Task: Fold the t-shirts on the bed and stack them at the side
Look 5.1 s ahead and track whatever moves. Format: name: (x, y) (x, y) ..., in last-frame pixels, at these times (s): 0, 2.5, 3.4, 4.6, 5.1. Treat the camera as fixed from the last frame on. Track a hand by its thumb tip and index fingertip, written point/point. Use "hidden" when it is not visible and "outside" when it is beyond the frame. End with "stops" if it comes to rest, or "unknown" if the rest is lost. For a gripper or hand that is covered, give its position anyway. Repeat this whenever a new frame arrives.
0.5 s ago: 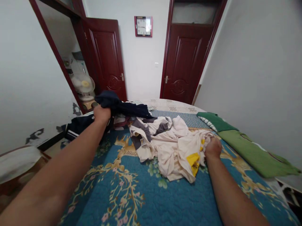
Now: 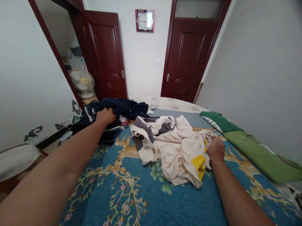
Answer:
cream t-shirt with yellow print: (183, 153) (182, 150) (184, 148) (165, 148) (156, 149)
grey and white striped shirt: (151, 132) (116, 105) stops
navy blue garment: (122, 107) (108, 117) stops
left hand: (115, 116)/(112, 111) (85, 114)/(78, 107) (165, 156)/(166, 156) (122, 134)/(122, 133) (111, 135)/(108, 131)

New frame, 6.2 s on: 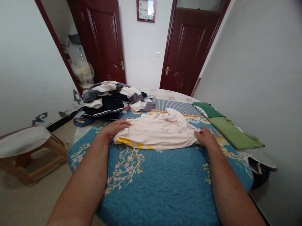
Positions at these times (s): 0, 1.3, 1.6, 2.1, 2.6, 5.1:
cream t-shirt with yellow print: (157, 132) (168, 128) (168, 129) (167, 129) (167, 128) (162, 123)
left hand: (131, 127)/(131, 125) (160, 145)/(163, 143) (164, 148)/(164, 147) (161, 144)/(162, 140) (162, 142)/(165, 139) (131, 124)/(129, 121)
right hand: (196, 132)/(199, 128) (172, 135)/(170, 132) (172, 136)/(170, 134) (171, 136)/(170, 136) (171, 136)/(170, 136) (174, 136)/(174, 130)

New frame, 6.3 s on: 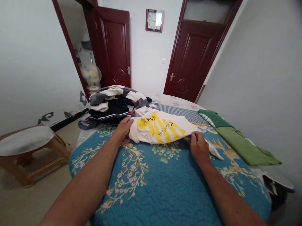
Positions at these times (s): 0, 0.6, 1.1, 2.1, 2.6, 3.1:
cream t-shirt with yellow print: (164, 128) (162, 128) (156, 126) (162, 127) (160, 129) (157, 124)
left hand: (135, 120)/(135, 122) (137, 132)/(132, 119) (123, 119)/(117, 109) (123, 121)/(120, 114) (122, 123)/(120, 116) (116, 120)/(113, 112)
right hand: (193, 135)/(191, 133) (195, 140)/(195, 132) (210, 138)/(208, 137) (214, 131)/(213, 129) (207, 129)/(204, 128) (203, 101)/(204, 94)

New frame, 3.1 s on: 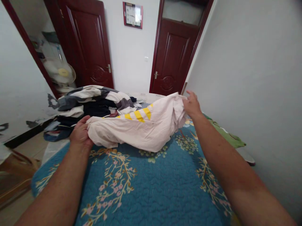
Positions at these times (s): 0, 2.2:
cream t-shirt with yellow print: (142, 126) (145, 132)
left hand: (95, 126)/(89, 117) (101, 126)/(98, 123)
right hand: (184, 98)/(185, 92) (198, 124)/(195, 124)

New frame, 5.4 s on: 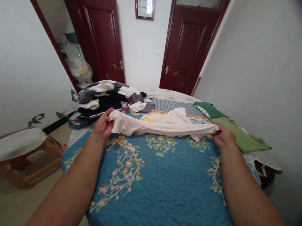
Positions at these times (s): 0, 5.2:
cream t-shirt with yellow print: (160, 125) (161, 112)
left hand: (114, 118)/(114, 109) (121, 111)/(123, 110)
right hand: (216, 125)/(218, 124) (212, 127)/(212, 126)

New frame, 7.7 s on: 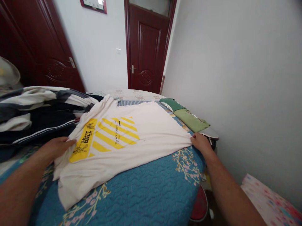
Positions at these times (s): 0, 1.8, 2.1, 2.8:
right hand: (194, 138)/(194, 139) (190, 148)/(187, 145) (189, 145)/(187, 144) (170, 137)/(168, 134)

